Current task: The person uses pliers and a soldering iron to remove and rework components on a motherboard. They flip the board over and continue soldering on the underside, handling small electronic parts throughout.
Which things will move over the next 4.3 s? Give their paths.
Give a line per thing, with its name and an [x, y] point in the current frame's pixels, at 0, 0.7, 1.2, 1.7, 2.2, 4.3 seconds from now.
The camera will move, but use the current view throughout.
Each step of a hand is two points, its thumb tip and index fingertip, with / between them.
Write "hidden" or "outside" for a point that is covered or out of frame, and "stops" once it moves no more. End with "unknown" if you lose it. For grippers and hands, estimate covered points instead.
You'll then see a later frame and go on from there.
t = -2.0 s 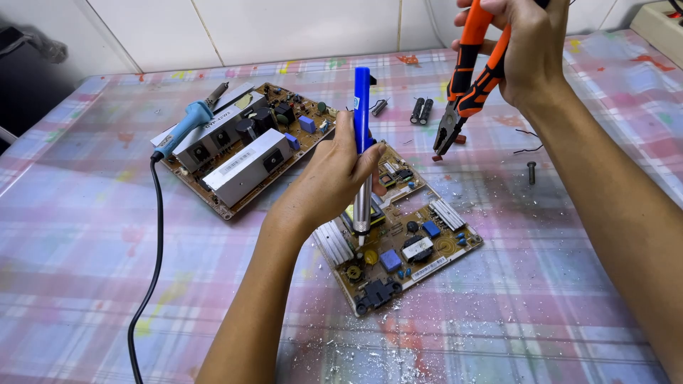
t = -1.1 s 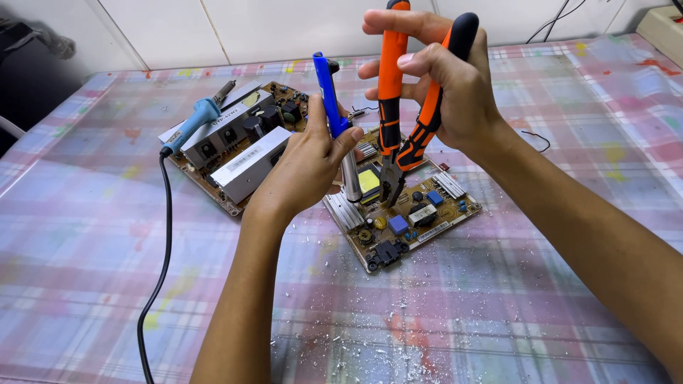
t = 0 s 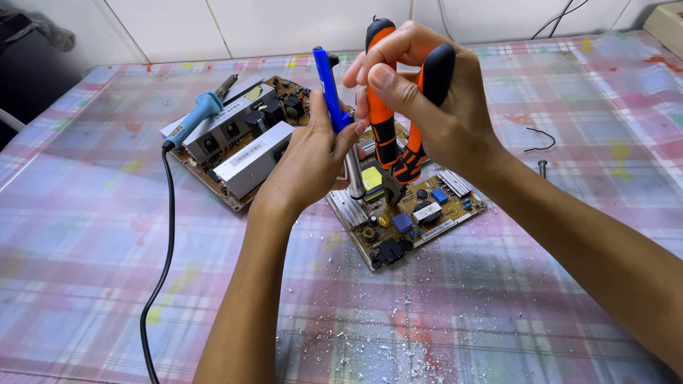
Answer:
orange and black pliers: [398, 141] [398, 142] [417, 127] [434, 112] [478, 87] [498, 75]
blue and silver desoldering pump: [344, 134] [346, 136] [357, 135] [355, 135] [354, 134] [295, 231]
left hand: [363, 121]/[343, 118] [356, 121]/[344, 118] [376, 134]/[358, 108] [372, 129]/[355, 120] [368, 128]/[352, 123] unknown
right hand: [371, 71]/[363, 78] [374, 74]/[360, 95] [437, 15]/[399, 65] [458, 10]/[426, 42] [495, 16]/[495, 8] [501, 14]/[489, 5]

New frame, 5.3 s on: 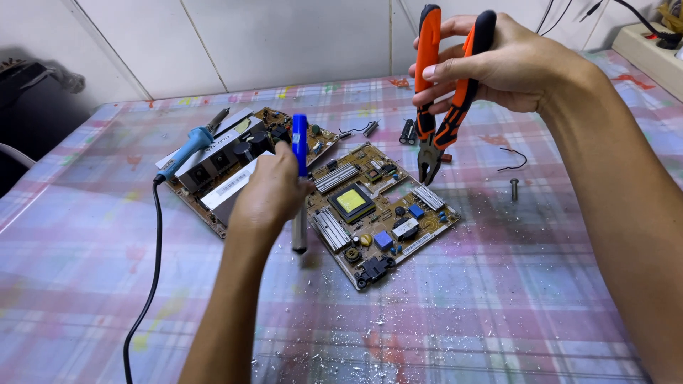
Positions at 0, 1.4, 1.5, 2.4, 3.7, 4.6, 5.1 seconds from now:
orange and black pliers: [441, 112] [393, 150] [393, 149] [397, 141] [407, 135] [446, 110] [441, 117]
blue and silver desoldering pump: [300, 187] [338, 166] [340, 167] [334, 162] [344, 165] [369, 169] [370, 171]
left hand: [311, 185]/[294, 168] [353, 169]/[335, 140] [355, 168]/[335, 138] [352, 165]/[332, 139] [356, 171]/[344, 135] [380, 177]/[366, 145] [379, 176]/[367, 148]
right hand: [428, 82]/[417, 60] [372, 128]/[356, 98] [370, 130]/[354, 98] [376, 128]/[361, 94] [403, 90]/[386, 55] [436, 45]/[446, 19] [420, 53]/[436, 32]

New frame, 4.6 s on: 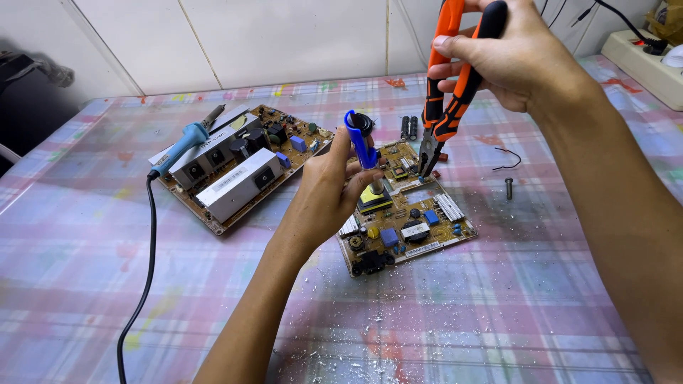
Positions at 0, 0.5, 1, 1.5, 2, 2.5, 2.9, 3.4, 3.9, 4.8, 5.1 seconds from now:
orange and black pliers: [444, 107] [440, 113] [428, 112] [443, 113] [434, 116] [439, 102] [435, 101] [436, 99] [439, 101] [450, 105] [442, 100]
blue and silver desoldering pump: [369, 163] [370, 164] [383, 166] [393, 177] [395, 185] [378, 174] [379, 174] [380, 184] [384, 190] [388, 190] [384, 178]
circuit board with yellow transformer: [393, 208] [393, 208] [392, 207] [397, 211] [402, 215] [398, 213] [401, 213] [403, 212] [410, 213] [412, 210] [418, 211]
left hand: [379, 172]/[366, 140] [378, 171]/[366, 143] [393, 178]/[388, 154] [413, 184]/[403, 175] [417, 187]/[410, 181] [405, 182]/[403, 177] [404, 181]/[402, 177] [409, 190]/[402, 181] [411, 192]/[406, 181] [414, 192]/[409, 183] [410, 184]/[404, 167]
right hand: [436, 42]/[445, 17] [420, 50]/[435, 29] [405, 53]/[431, 63] [445, 39]/[443, 55] [433, 43]/[429, 48] [446, 30]/[437, 49] [439, 32]/[428, 46] [438, 35]/[428, 50] [444, 36]/[431, 50] [463, 41]/[448, 51] [447, 33]/[432, 45]

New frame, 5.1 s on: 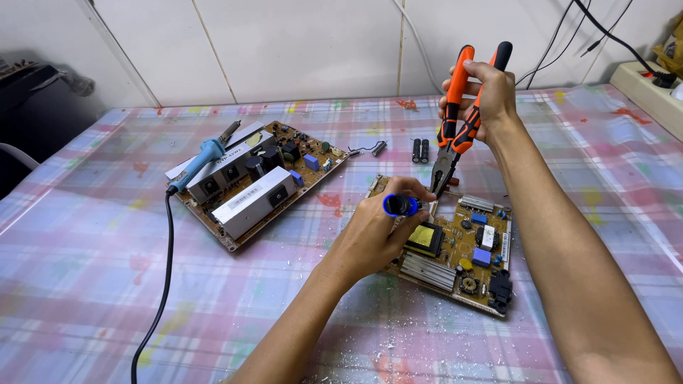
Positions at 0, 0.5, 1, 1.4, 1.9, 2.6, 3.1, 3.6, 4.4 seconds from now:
orange and black pliers: [458, 129] [454, 134] [457, 156] [450, 137] [438, 132] [442, 133] [463, 141] [443, 145] [448, 146]
blue and silver desoldering pump: [401, 207] [401, 201] [401, 200] [404, 212] [413, 227] [419, 231] [385, 193] [349, 170] [336, 174]
left hand: [428, 214]/[422, 196] [425, 211]/[422, 202] [429, 212]/[420, 202] [433, 220]/[420, 208] [436, 228]/[423, 214] [418, 234]/[425, 218] [412, 201]/[409, 192] [375, 173]/[370, 168] [357, 168]/[341, 170]
right hand: [465, 67]/[450, 77] [460, 81]/[441, 71] [453, 115]/[446, 100] [454, 70]/[438, 86] [431, 75]/[419, 90] [437, 77]/[424, 91] [475, 98]/[455, 93] [444, 111]/[419, 94] [453, 109]/[425, 81]

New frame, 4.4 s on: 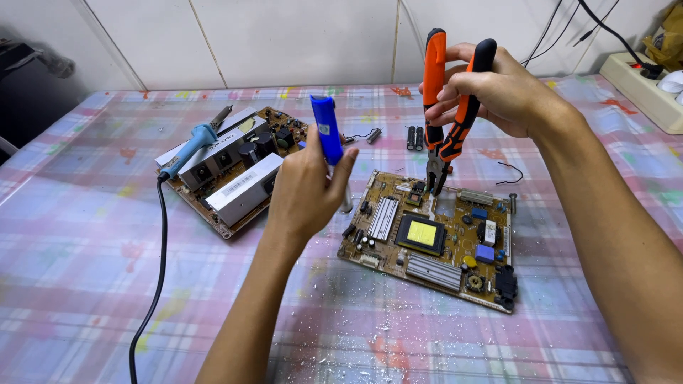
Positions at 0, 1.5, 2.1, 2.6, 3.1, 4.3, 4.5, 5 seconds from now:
orange and black pliers: [445, 132] [437, 135] [436, 138] hidden hidden [370, 152] [366, 155] [367, 157]
blue and silver desoldering pump: [334, 160] [327, 212] [409, 245] [407, 248] [408, 238] [341, 181] stops
circuit board with yellow transformer: [430, 237] [430, 237] [430, 237] [439, 235] [426, 219] [429, 213] stops
left hand: [355, 154]/[339, 155] [352, 219]/[337, 216] [417, 245]/[419, 235] [437, 278]/[424, 254] [443, 263]/[428, 239] [364, 178]/[364, 125] [361, 177]/[358, 132] [361, 177]/[358, 132]
right hand: [451, 94]/[424, 66] [437, 97]/[407, 69] [433, 110]/[399, 80] unknown

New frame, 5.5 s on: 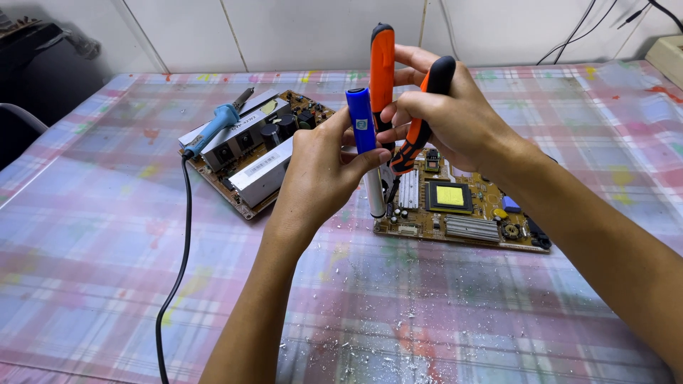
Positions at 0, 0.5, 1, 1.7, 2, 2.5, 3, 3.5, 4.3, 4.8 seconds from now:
orange and black pliers: [399, 137] [401, 135] [397, 137] [397, 142] [397, 139] [386, 127] [398, 123] [385, 114] stops
left hand: [391, 155]/[386, 119] [391, 155]/[383, 119] [389, 155]/[386, 117] [390, 156]/[385, 115] [388, 158]/[386, 119] [380, 158]/[373, 108] [378, 159]/[372, 113] [380, 154]/[370, 129] stops
right hand: [400, 108]/[372, 51] [408, 111]/[374, 44] [399, 110]/[373, 45] [385, 113]/[368, 68] [387, 105]/[373, 74] [374, 70]/[363, 67] [403, 64]/[394, 75] [376, 66]/[380, 73] [368, 77]/[375, 80] [374, 75]/[378, 81]

